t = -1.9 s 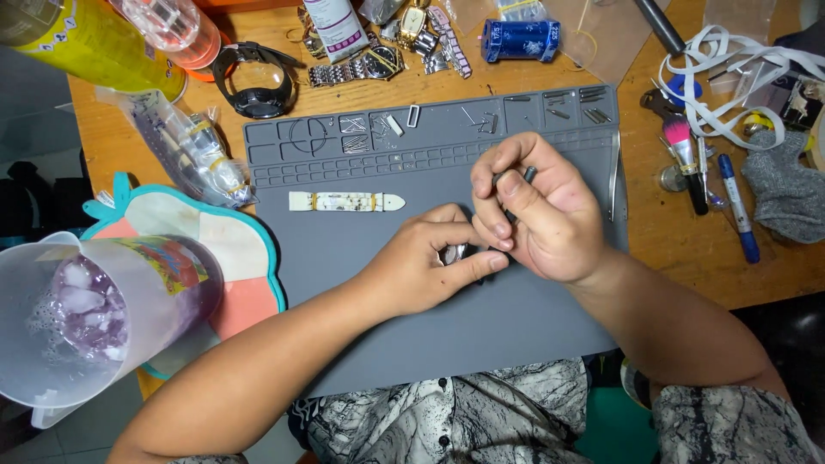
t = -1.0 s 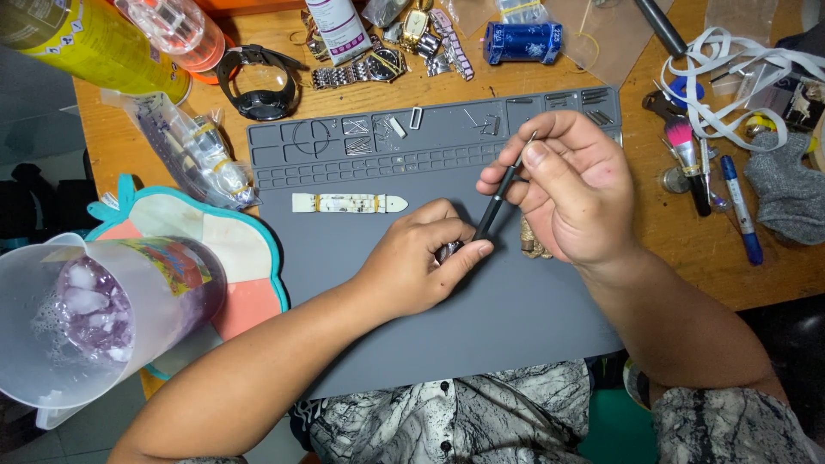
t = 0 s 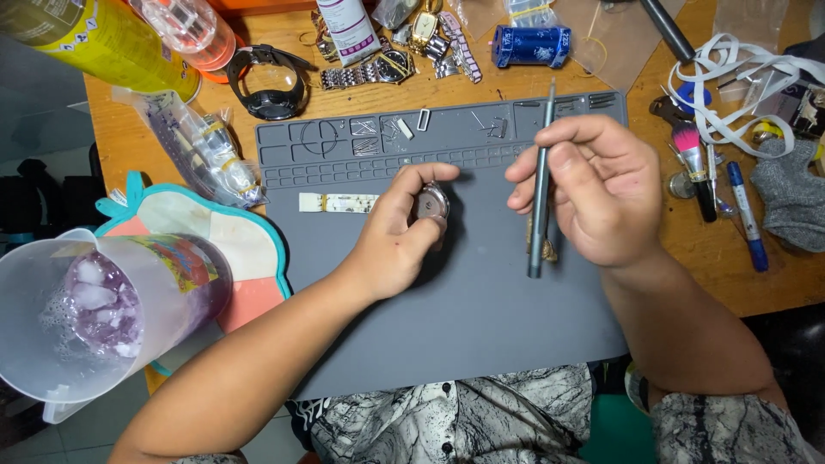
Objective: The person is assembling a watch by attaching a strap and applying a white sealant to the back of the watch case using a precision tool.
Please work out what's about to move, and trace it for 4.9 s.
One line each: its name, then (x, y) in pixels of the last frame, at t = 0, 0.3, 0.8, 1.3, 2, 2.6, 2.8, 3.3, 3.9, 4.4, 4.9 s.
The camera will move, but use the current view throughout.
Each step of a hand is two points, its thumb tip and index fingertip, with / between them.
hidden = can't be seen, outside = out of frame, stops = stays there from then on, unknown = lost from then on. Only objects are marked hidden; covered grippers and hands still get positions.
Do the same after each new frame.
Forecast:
silver watch case: (432, 204) (434, 179) (440, 185) (446, 201) (444, 206) (437, 198) (438, 200) (447, 205) (462, 211) (459, 222) (451, 218)
dark grey precision screwdriver: (541, 184) (571, 187) (597, 197) (582, 226) (587, 240) (569, 244) (576, 244) (565, 245) (524, 214) (599, 140) (498, 154)
round metal watch case back: (432, 204) (434, 179) (440, 185) (445, 200) (444, 205) (434, 195) (435, 196) (445, 201) (493, 151) (534, 109) (462, 125)
left hand: (436, 217)/(454, 175) (444, 192)/(438, 148) (458, 218)/(434, 142) (461, 230)/(451, 159) (462, 232)/(451, 167) (454, 225)/(445, 158) (455, 227)/(445, 158) (458, 229)/(448, 156) (466, 231)/(453, 169) (468, 238)/(456, 190) (462, 235)/(449, 187)
right hand: (558, 148)/(541, 143) (519, 173)/(511, 146) (527, 204)/(522, 180) (538, 235)/(528, 208) (525, 226)/(519, 219) (512, 220)/(507, 214) (514, 215)/(508, 209) (514, 234)/(505, 215) (465, 221)/(483, 187) (540, 115)/(578, 102) (482, 129)/(479, 130)

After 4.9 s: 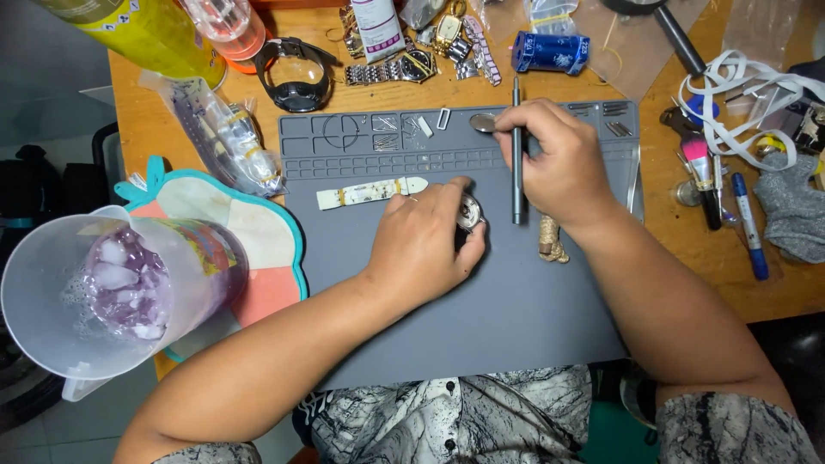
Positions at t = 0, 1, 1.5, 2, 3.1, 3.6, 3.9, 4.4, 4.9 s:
silver watch case: (468, 213) (456, 181) (459, 181) (457, 179) (443, 167) (450, 170) (460, 176) (460, 184) (461, 188)
dark grey precision screwdriver: (517, 152) (584, 200) (580, 191) (574, 166) (548, 195) (555, 187) (557, 193) (528, 182) (548, 167)
white plastic movement spacer ring: hidden (456, 181) (459, 181) (456, 178) (443, 166) (429, 195) (440, 201) (446, 214) (448, 208)
left hand: (478, 230)/(466, 183) (470, 202)/(457, 144) (472, 204)/(457, 144) (470, 200)/(453, 141) (464, 189)/(441, 128) (467, 188)/(451, 132) (471, 199)/(465, 141) (473, 213)/(467, 151) (471, 207)/(465, 151)
right hand: (502, 127)/(500, 128) (512, 183)/(522, 181) (510, 182)/(517, 181) (527, 168)/(523, 168) (502, 195)/(498, 183) (506, 185)/(498, 172) (497, 199)/(494, 186) (492, 200)/(479, 192) (506, 176)/(493, 170)

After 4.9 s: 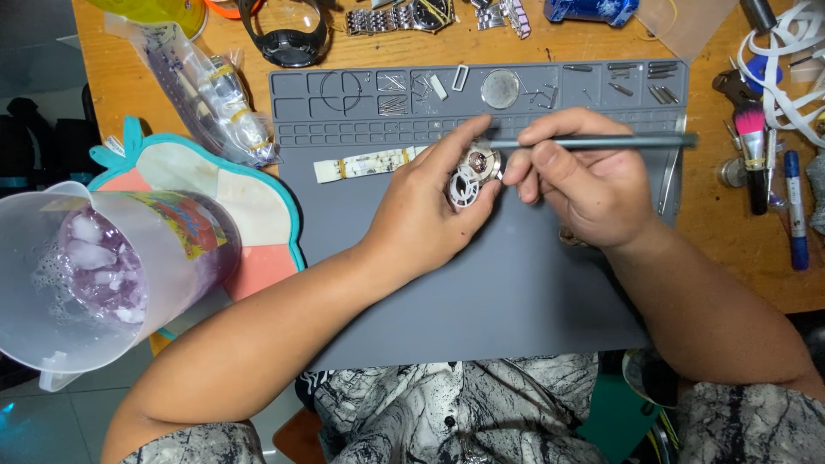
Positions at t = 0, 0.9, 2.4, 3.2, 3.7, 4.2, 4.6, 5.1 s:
silver watch case: (480, 164) (480, 171) (468, 150) (477, 159) (476, 160) (475, 163) (475, 163) (481, 177)
dark grey precision screwdriver: (586, 142) (606, 127) (614, 172) (608, 206) (588, 214) (578, 220) (577, 225) (585, 219)
white plastic movement spacer ring: (464, 187) (525, 109) (499, 86) stops
left hand: (490, 186)/(487, 120) (494, 198)/(495, 135) (470, 154)/(467, 134) (480, 161)/(503, 163) (478, 164)/(500, 156) (477, 158)/(500, 154) (475, 158)/(501, 153) (483, 172)/(506, 168)
right hand: (535, 152)/(520, 144) (541, 114)/(566, 99) (563, 160)/(546, 129) (558, 187)/(547, 167) (541, 191)/(533, 172) (536, 195)/(526, 180) stops

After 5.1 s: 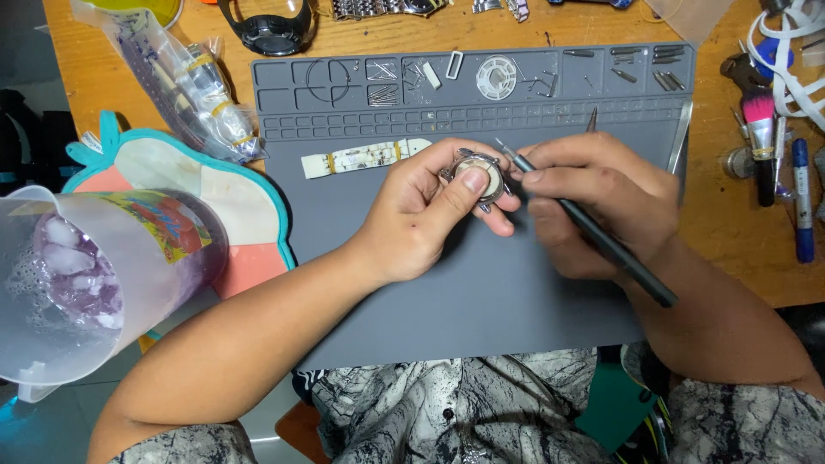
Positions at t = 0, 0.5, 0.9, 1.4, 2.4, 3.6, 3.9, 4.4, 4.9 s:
silver watch case: (477, 178) (466, 170) stops
dark grey precision screwdriver: (588, 224) (577, 233) (573, 237) (573, 236) (536, 246) (530, 253) (528, 253) (524, 254) (540, 247)
left hand: (479, 173)/(504, 168) (469, 162)/(496, 162) (472, 163)/(496, 164) (473, 165)/(494, 163) (467, 164)/(488, 159) (468, 165)/(486, 164) (466, 166)/(485, 165) (467, 165)/(486, 168) (464, 174)/(491, 151)
right hand: (538, 198)/(528, 180) (532, 212)/(524, 181) (527, 213)/(523, 184) (529, 208)/(523, 183) (508, 218)/(503, 191) (504, 220)/(501, 196) (503, 220)/(499, 197) (501, 218)/(501, 198) (509, 208)/(512, 191)

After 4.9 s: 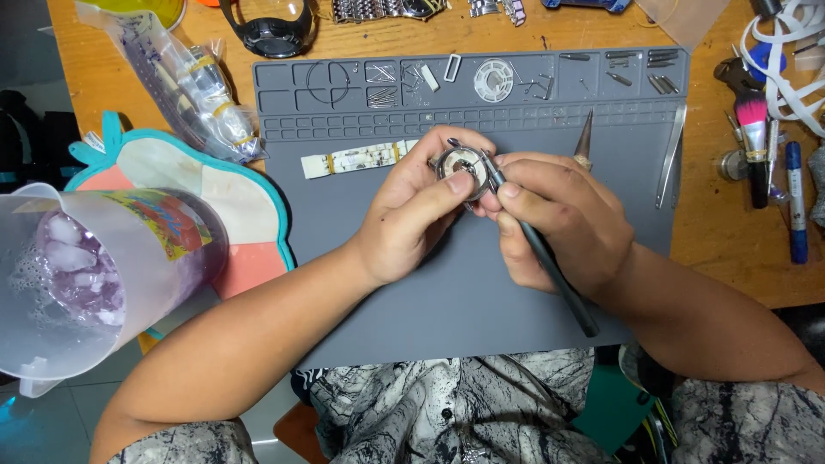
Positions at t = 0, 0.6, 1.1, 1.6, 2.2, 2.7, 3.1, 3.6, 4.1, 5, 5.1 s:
right hand: (508, 208)/(511, 191) (511, 211)/(508, 198) (519, 217)/(518, 196) (518, 218)/(517, 197) (513, 218)/(512, 198) (509, 220)/(507, 199) (508, 229)/(505, 203) (502, 228)/(505, 202) (502, 225)/(506, 203) (513, 220)/(510, 199) (514, 219)/(511, 199)

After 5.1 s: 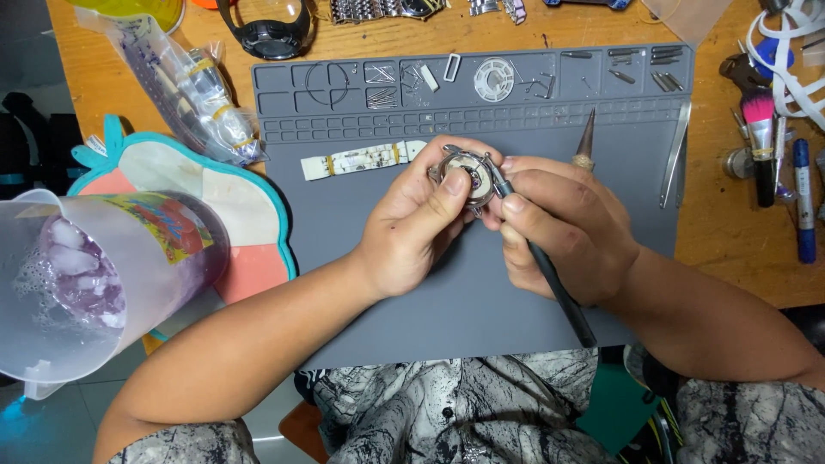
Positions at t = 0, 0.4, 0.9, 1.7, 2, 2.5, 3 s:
dark grey precision screwdriver: (540, 255) (540, 261) (529, 250) (521, 246) (522, 246) (594, 165) (580, 176)
left hand: (461, 179)/(496, 165) (466, 186)/(496, 172) (460, 173)/(489, 161) (458, 164)/(484, 154) (457, 163)/(484, 152) (469, 171)/(491, 161) (471, 168)/(498, 177)
right hand: (514, 222)/(510, 202) (515, 234)/(510, 208) (501, 218)/(501, 196) (490, 217)/(493, 191) (492, 217)/(493, 190) (526, 169)/(549, 134) (508, 174)/(530, 155)

